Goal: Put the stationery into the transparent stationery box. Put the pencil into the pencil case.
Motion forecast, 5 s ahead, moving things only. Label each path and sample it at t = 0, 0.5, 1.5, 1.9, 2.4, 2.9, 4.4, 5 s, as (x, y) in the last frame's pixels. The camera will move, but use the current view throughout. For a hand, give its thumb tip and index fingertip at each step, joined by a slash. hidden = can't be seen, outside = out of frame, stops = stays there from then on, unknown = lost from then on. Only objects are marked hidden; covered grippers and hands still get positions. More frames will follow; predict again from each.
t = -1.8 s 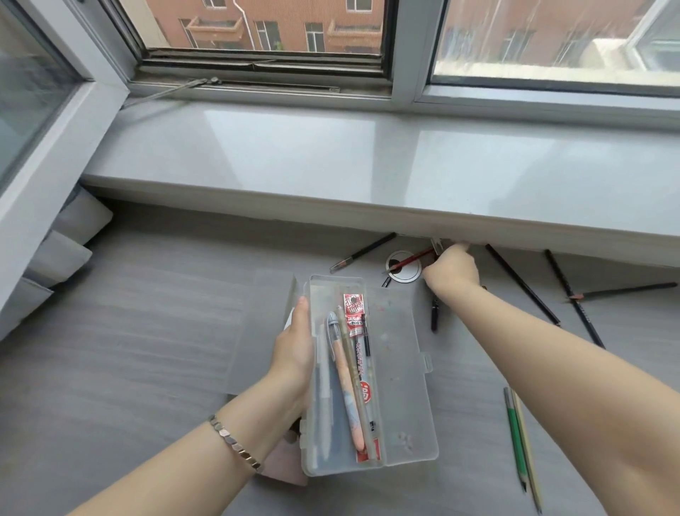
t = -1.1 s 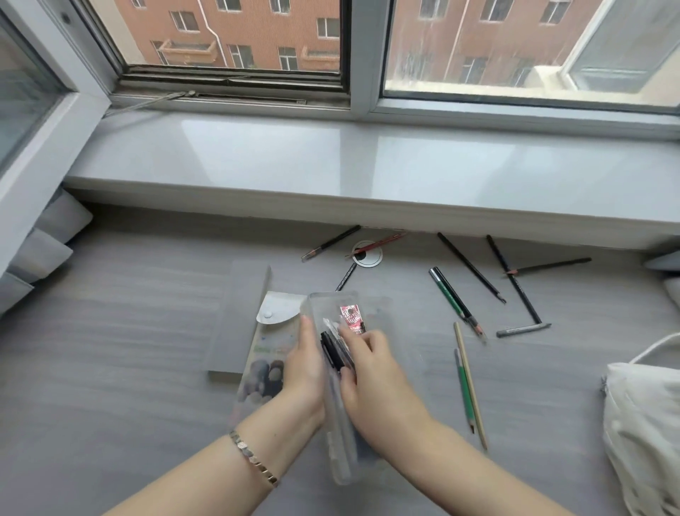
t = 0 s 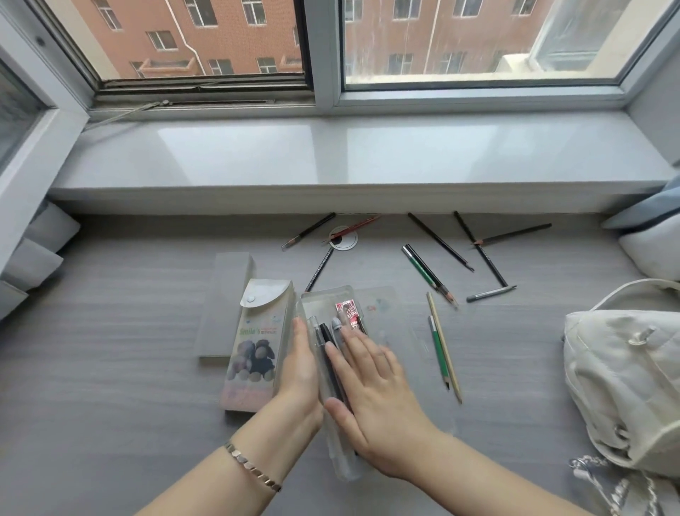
transparent stationery box with stickers: (340, 383) (340, 393) (302, 361) (163, 356) (160, 347) stops
slim frosted pencil case: (224, 306) (224, 306) (224, 306) (224, 306) (224, 306) (233, 301) (341, 364) (337, 367)
black pens: (334, 375) (322, 392) hidden hidden hidden hidden hidden hidden
green and plain wooden pencil pair: (442, 348) (442, 348) (442, 348) (442, 348) (442, 348) (442, 348) (443, 348) (434, 370)
left hand: (300, 313)/(340, 329) (298, 322)/(337, 348) (336, 353)/(288, 322) (194, 342)/(129, 330) (195, 336)/(157, 314) (235, 310)/(231, 294) (325, 341)/(333, 328) (326, 340)/(328, 334)
right hand: (324, 387)/(330, 354) (427, 319)/(390, 339) (312, 388)/(322, 342) (333, 357)/(321, 352) (346, 359)/(333, 354) (351, 372)/(341, 367) (446, 343)/(424, 329) (429, 380)/(426, 375)

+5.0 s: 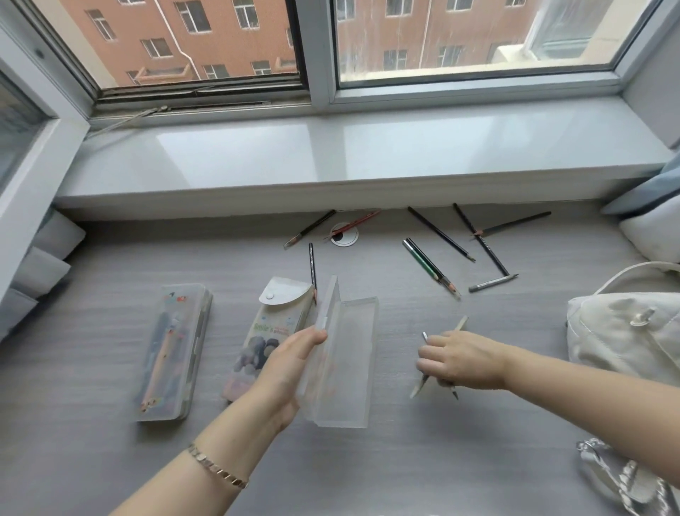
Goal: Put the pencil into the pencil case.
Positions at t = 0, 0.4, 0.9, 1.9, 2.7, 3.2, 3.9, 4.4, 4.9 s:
slim frosted pencil case: (342, 360) (365, 351) (376, 320) (375, 316) (398, 297) (397, 296) (393, 283) (377, 279) (389, 312)
green and plain wooden pencil pair: (439, 360) (399, 327) (363, 331) (364, 322) (387, 302) (389, 304) (385, 290) (368, 286) (378, 324)
black and green pencil pair: (430, 266) (430, 266) (430, 266) (392, 322) (410, 307) (409, 306) (408, 291) (391, 286) (405, 322)
short silver pencil: (493, 283) (493, 283) (493, 283) (493, 283) (493, 283) (493, 283) (500, 269) (467, 251) (486, 235)
long black pencil: (441, 234) (441, 234) (441, 234) (441, 234) (441, 234) (441, 234) (441, 234) (435, 231) (434, 265)
left hand: (330, 332)/(332, 327) (358, 332)/(353, 313) (367, 305)/(358, 286) (367, 300)/(361, 282) (389, 285)/(382, 265) (390, 285)/(383, 265) (388, 268)/(378, 252) (375, 260)/(363, 248) (388, 293)/(378, 278)
right hand: (434, 370)/(431, 364) (390, 305)/(404, 316) (396, 281)/(398, 279) (399, 317)/(386, 314) (417, 317)/(403, 313) (400, 331)/(392, 316) (488, 269)/(495, 263) (458, 249)/(464, 252) (460, 198)/(451, 219)

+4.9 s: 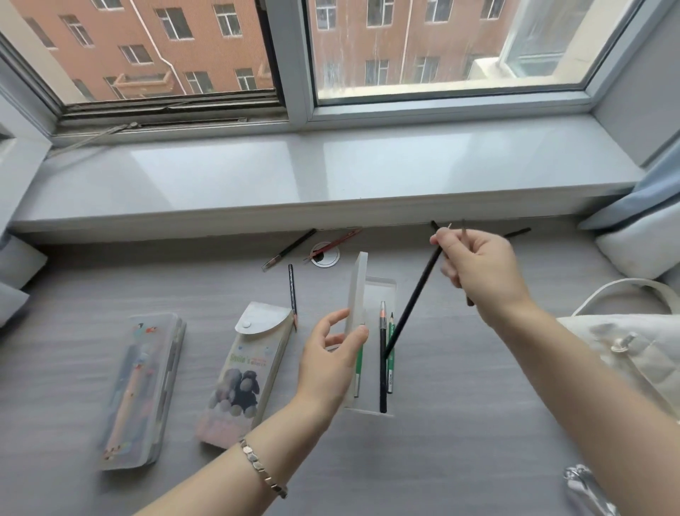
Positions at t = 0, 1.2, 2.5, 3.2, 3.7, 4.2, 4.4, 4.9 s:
slim frosted pencil case: (370, 344) (382, 310) (344, 311) (332, 356) (332, 363) (325, 354) (307, 339) (243, 292)
green and plain wooden pencil pair: (358, 360) (371, 327) (333, 326) (319, 376) hidden hidden hidden hidden
black and green pencil pair: (387, 355) (397, 320) (358, 319) (346, 367) (350, 376) (306, 338) (290, 324) (254, 293)
short silver pencil: (466, 266) (388, 306) (349, 305) (333, 353) (335, 362) hidden hidden hidden
long black pencil: (414, 296) (378, 312) (340, 312) (320, 366) (322, 374) hidden hidden hidden
pair of black pencils: (483, 245) (483, 245) (447, 282) (394, 348) (367, 357) (332, 337) (311, 341) (238, 294)
left hand: (368, 325)/(358, 308) (376, 291)/(364, 276) (334, 294)/(325, 280) (323, 338)/(310, 321) (323, 343)/(307, 326) (319, 335)/(304, 320) (297, 321)/(286, 307) (229, 272)/(217, 261)
right hand: (439, 226)/(431, 248) (441, 270)/(428, 263) (439, 293)/(438, 285) (370, 314)/(370, 313) (357, 320)/(362, 278) (327, 353)/(327, 332) (318, 338)/(311, 326) (329, 303)/(312, 303)

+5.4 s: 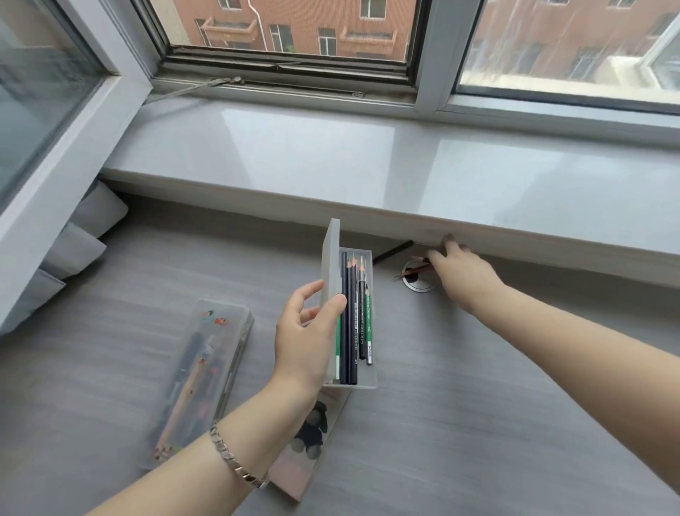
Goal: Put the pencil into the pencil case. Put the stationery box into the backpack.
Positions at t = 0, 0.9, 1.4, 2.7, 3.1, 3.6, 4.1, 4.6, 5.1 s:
slim frosted pencil case: (350, 316) (371, 346) (324, 322) (463, 426) (431, 441) (463, 478) (446, 456) (303, 404) (311, 407)
pair of black pencils: (348, 319) (371, 348) (324, 325) (463, 409) (425, 433) hidden hidden hidden hidden
black pencil with white lettering: (383, 327) (376, 349) (348, 329) (481, 442) (451, 428) (469, 482) hidden hidden hidden
red pencil: (428, 265) (375, 333) (340, 321) (478, 442) (446, 431) (467, 488) hidden hidden hidden
left hand: (340, 290)/(328, 273) (361, 323)/(350, 300) (310, 299)/(302, 282) (501, 515)/(467, 429) (424, 400)/(399, 364) (487, 458)/(447, 392) outside/(431, 442) (322, 414)/(315, 359) (510, 487)/(474, 456)
right hand: (456, 267)/(434, 250) (382, 334)/(370, 318) (388, 258)/(368, 247) (475, 432)/(433, 414) (438, 491)/(448, 425) (524, 470)/(465, 432) (448, 476)/outside (431, 474)/(417, 475) (518, 493)/(495, 479)

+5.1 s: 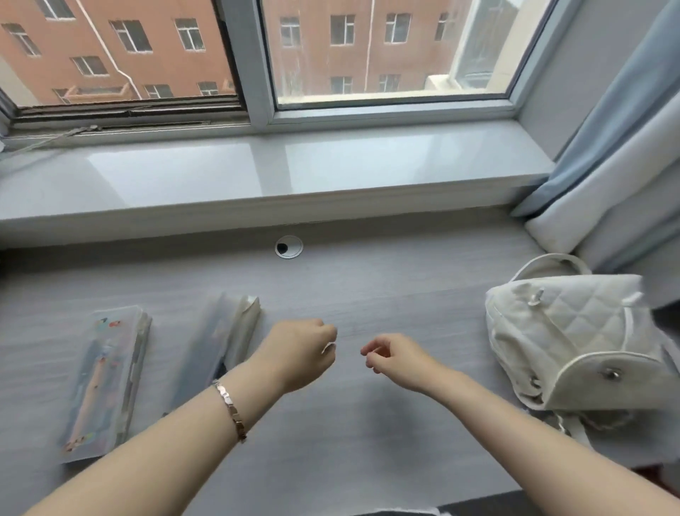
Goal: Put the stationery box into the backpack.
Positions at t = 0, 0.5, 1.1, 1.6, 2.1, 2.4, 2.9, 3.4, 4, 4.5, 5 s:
white quilted backpack: (574, 340) (590, 345) (549, 349) (376, 364) (373, 363) (376, 369) (379, 374) (383, 365) (349, 329) (346, 337) (339, 341)
left hand: (341, 335)/(331, 338) (460, 349)/(455, 346) (475, 317)/(449, 340) (337, 330)/(308, 349) (338, 332)/(317, 348) (337, 339)/(314, 353) (337, 339)/(315, 365) (350, 401)/(359, 349) (317, 335)/(318, 335) (322, 372)/(335, 359) (302, 391)/(327, 374)
right hand: (368, 354)/(357, 354) (576, 353)/(612, 383) (461, 270)/(530, 303) (315, 312)/(360, 321) (368, 319)/(385, 326) (374, 317)/(387, 323) (371, 344)/(362, 320) (380, 372)/(373, 353) (387, 457)/(386, 443) (343, 348)/(370, 352) (328, 252)/(353, 246)

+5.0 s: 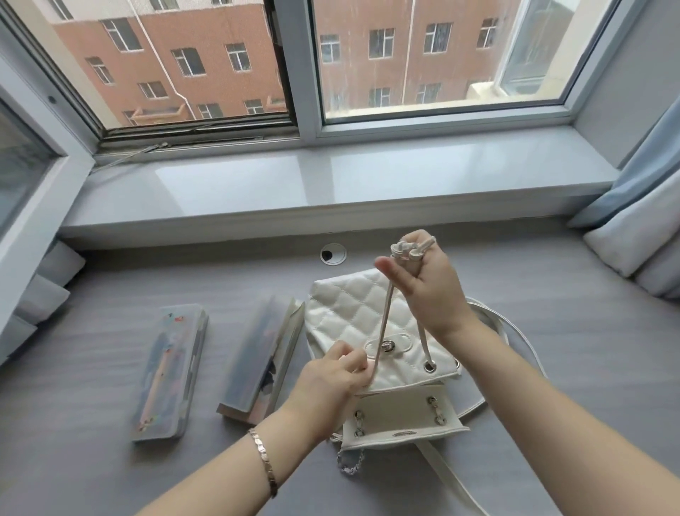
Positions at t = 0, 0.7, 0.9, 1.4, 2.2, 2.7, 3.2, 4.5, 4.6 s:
transparent stationery box with stickers: (170, 371) (170, 371) (170, 371) (170, 371) (264, 273) (413, 258) (383, 349) (366, 371) (368, 374)
slim frosted pencil case: (253, 355) (253, 355) (253, 355) (253, 355) (253, 355) (253, 355) (253, 355) (253, 355) (267, 353)
white quilted backpack: (382, 346) (390, 329) (389, 328) (393, 355) (391, 355) (416, 377) (402, 374) (402, 390) (403, 395)
left hand: (344, 395)/(368, 380) (378, 282)/(357, 287) (332, 228)/(329, 210) (347, 273)/(339, 279) (295, 280)/(234, 244) (371, 354)/(364, 355) (342, 358)/(345, 297) (324, 349)/(339, 345) (294, 346)/(303, 339)
right hand: (374, 258)/(400, 253) (409, 383)/(402, 365) (425, 393)/(417, 378) (378, 300)/(380, 287) (359, 258)/(362, 299) (417, 258)/(406, 250) (425, 360)/(393, 324) (380, 378)/(356, 343) (380, 363)/(359, 343)

